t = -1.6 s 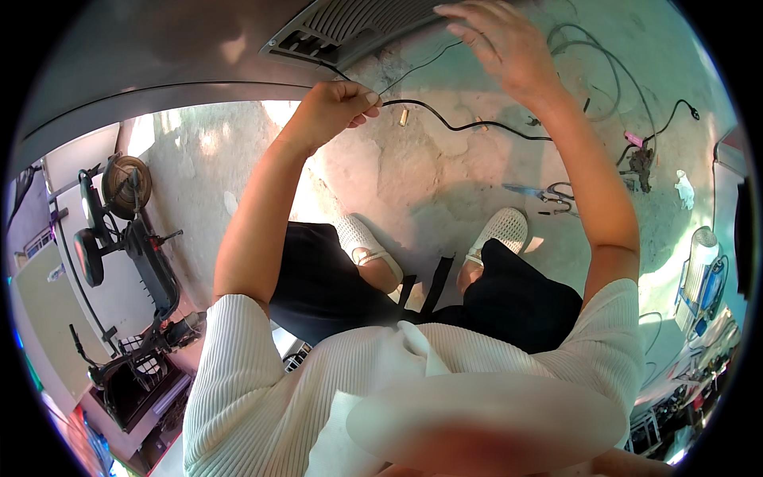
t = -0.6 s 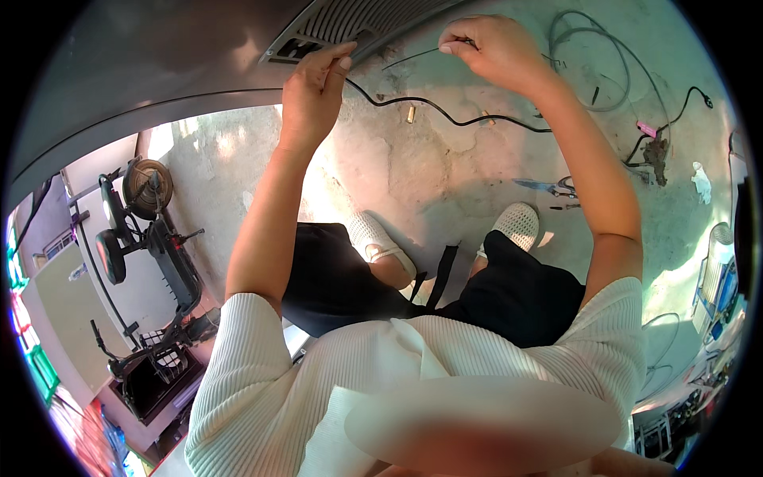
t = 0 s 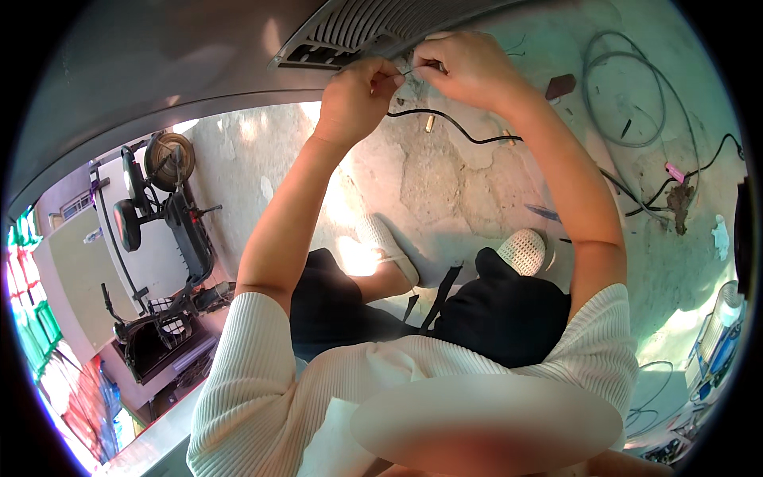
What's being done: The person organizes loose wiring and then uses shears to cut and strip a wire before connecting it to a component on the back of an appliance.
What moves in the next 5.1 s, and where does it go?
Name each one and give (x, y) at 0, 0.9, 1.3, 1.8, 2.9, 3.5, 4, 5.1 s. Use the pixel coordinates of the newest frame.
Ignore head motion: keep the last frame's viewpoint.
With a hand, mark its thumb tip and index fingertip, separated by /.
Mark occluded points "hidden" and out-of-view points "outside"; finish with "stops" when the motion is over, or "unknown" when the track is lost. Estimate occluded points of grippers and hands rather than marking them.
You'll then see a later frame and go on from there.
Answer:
thin black tie wire: (411, 70) (396, 65) (395, 65) (393, 54) (420, 71) (402, 76) (416, 70) (406, 75)
left hand: (399, 80)/(392, 76) (361, 48)/(364, 53) (351, 42)/(356, 49) (350, 26)/(352, 34) (335, 45)/(348, 42) (338, 44)/(346, 41) (335, 42)/(341, 37) (339, 34)/(340, 28)
right hand: (425, 70)/(431, 66) (410, 74)/(409, 92) (418, 79)/(412, 97) (417, 74)/(416, 82) (403, 37)/(405, 54) (379, 20)/(382, 33) (381, 21)/(388, 36) (375, 11)/(371, 23)

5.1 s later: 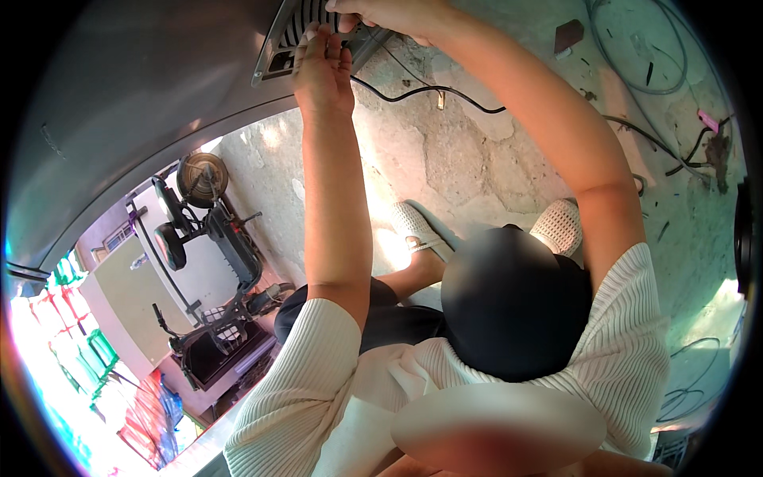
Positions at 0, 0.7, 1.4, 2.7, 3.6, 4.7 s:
thin black tie wire: (393, 56) (392, 57) (390, 61) (386, 57) (387, 34) (337, 7)
right hand: (334, 1)/(336, 13) (348, 20)/(354, 30) (343, 11)/(350, 10) (334, 7)/(340, 3) outside outside

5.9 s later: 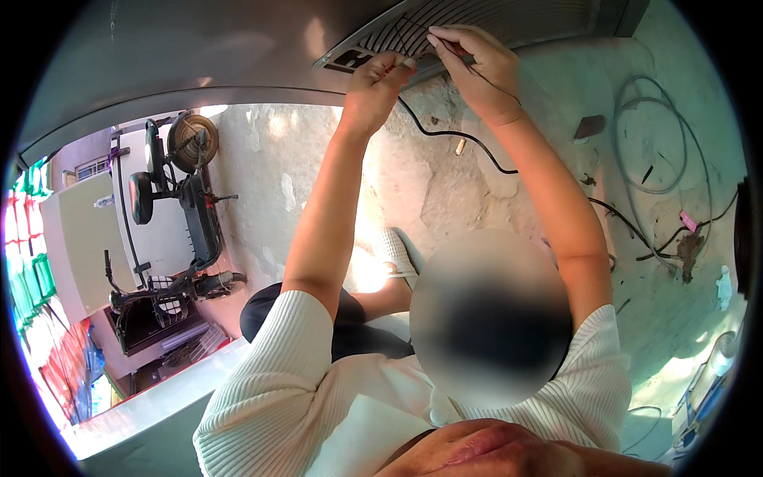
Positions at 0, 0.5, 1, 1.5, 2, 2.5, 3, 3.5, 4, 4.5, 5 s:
thin black tie wire: (459, 57) (416, 57) (405, 55) (405, 53) (394, 58) (389, 79) (400, 62) (411, 46) (369, 60) (376, 67) (375, 70)
black-handled scissors: (552, 244) (552, 244) (552, 244) (552, 244) (552, 244) (552, 244) (552, 244) (583, 258) (495, 114) (444, 88) (412, 82)
left hand: (412, 65)/(414, 74) (417, 89)/(423, 97) (442, 83)/(437, 74) (394, 64)/(408, 74) (358, 41)/(372, 45) (332, 78)/(352, 76) (361, 203)/(371, 218) (403, 164)/(407, 161) (349, 59)/(369, 62) (364, 63)/(377, 66) (369, 77)/(380, 76)
right hand: (434, 39)/(435, 30) (417, 45)/(414, 37) (403, 44)/(405, 51) (419, 32)/(428, 37) (421, 36)/(426, 40) (430, 75)/(422, 87) (554, 219)/(556, 206) (592, 277)/(598, 262) (509, 150)/(510, 134) (456, 95)/(473, 126) (418, 87)/(445, 111)

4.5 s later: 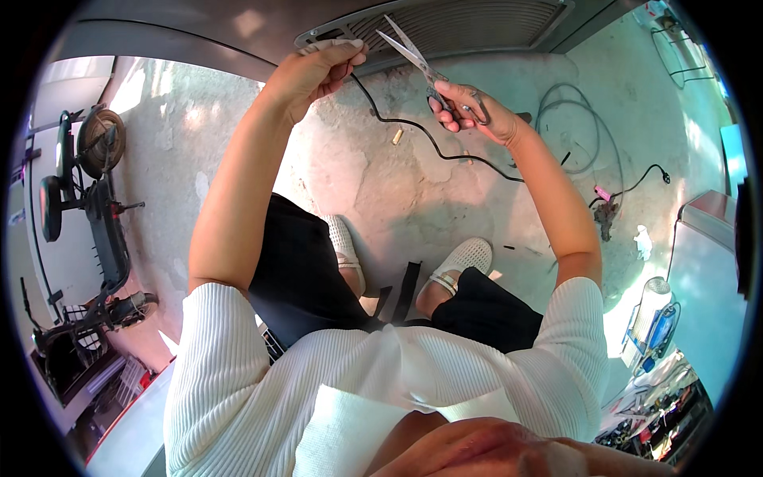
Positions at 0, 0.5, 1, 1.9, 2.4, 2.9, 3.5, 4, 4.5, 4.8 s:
black-handled scissors: (430, 76) (400, 67) (392, 64) (465, 132) (523, 127) (536, 125) stops
black and grey power cord: (475, 157) (475, 157) (475, 157) (475, 157) (475, 157) (493, 167) (526, 101) (508, 137) (467, 127) (546, 125)
left hand: (355, 43)/(361, 49) (348, 58)/(355, 59) (349, 59)/(357, 51) (370, 147)/(370, 143) (380, 113)/(383, 104) (376, 123)/(386, 107) (379, 43)/(373, 42) (386, 45)/(380, 51) (397, 48)/(391, 59) (402, 52)/(399, 61)
right hand: (436, 84)/(440, 112) (400, 73)/(414, 98) (394, 69)/(411, 94) (462, 142)/(471, 140) (511, 129)/(512, 122) (501, 170)/(502, 164) (572, 159)/(578, 159) (529, 194)/(535, 197) (454, 176)/(462, 172) (525, 155)/(521, 158)

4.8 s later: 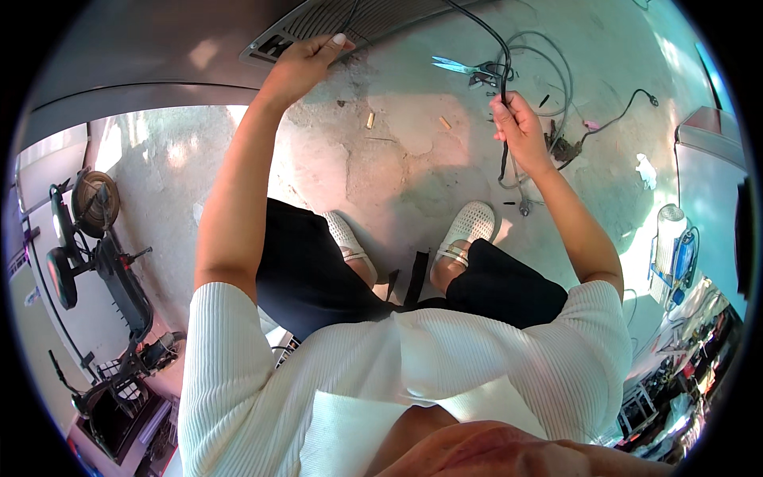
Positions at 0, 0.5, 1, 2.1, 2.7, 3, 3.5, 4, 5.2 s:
black and grey power cord: (507, 69) (474, 65) (349, 129) (363, 32) (373, 39) (366, 47) (361, 42) (349, 53) (389, 54)
left hand: (342, 38)/(345, 47) (334, 38)/(337, 59) (358, 47)/(360, 61) (329, 28)/(317, 55) (344, 26)/(354, 28) (341, 15)/(356, 36) (325, 14)/(340, 33) (303, 8)/(322, 25) (324, 14)/(336, 34)
right hand: (495, 105)/(493, 109) (519, 102)/(517, 98) (373, 147)/(384, 144) (393, 24)/(383, 20) (402, 1)/(395, 18) (404, 9)/(391, 30) (390, 29)/(380, 24) (377, 28)/(366, 51) (488, 132)/(491, 130)

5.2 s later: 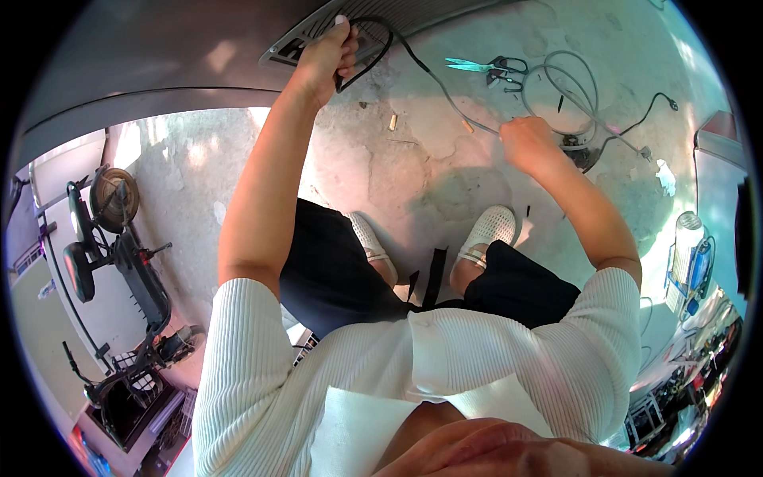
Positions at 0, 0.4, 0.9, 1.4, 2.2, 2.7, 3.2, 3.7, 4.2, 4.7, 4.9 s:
black and grey power cord: (411, 57) (380, 59) (393, 57) (422, 17) (443, 27) (471, 0) (399, 15) (379, 17) (375, 75) (394, 47) (407, 39)
left hand: (344, 17)/(357, 37) (369, 22)/(378, 44) (386, 33)/(378, 67) (347, 14)/(337, 51) (339, 25)/(326, 59) (269, 24)/(267, 56) (313, 20)/(301, 54) (306, 23)/(294, 59) (358, 30)/(351, 64) (373, 41)/(359, 74) (373, 49)/(347, 73)
right hand: (511, 136)/(514, 135) (394, 77)/(401, 75) (428, 26)/(448, 27) (570, 64)/(576, 64) (666, 87)/(667, 78) (695, 190)/(696, 184) (608, 105)/(617, 90) (578, 116)/(577, 106) (431, 147)/(438, 148) (419, 39)/(428, 39) (455, 59)/(466, 61)

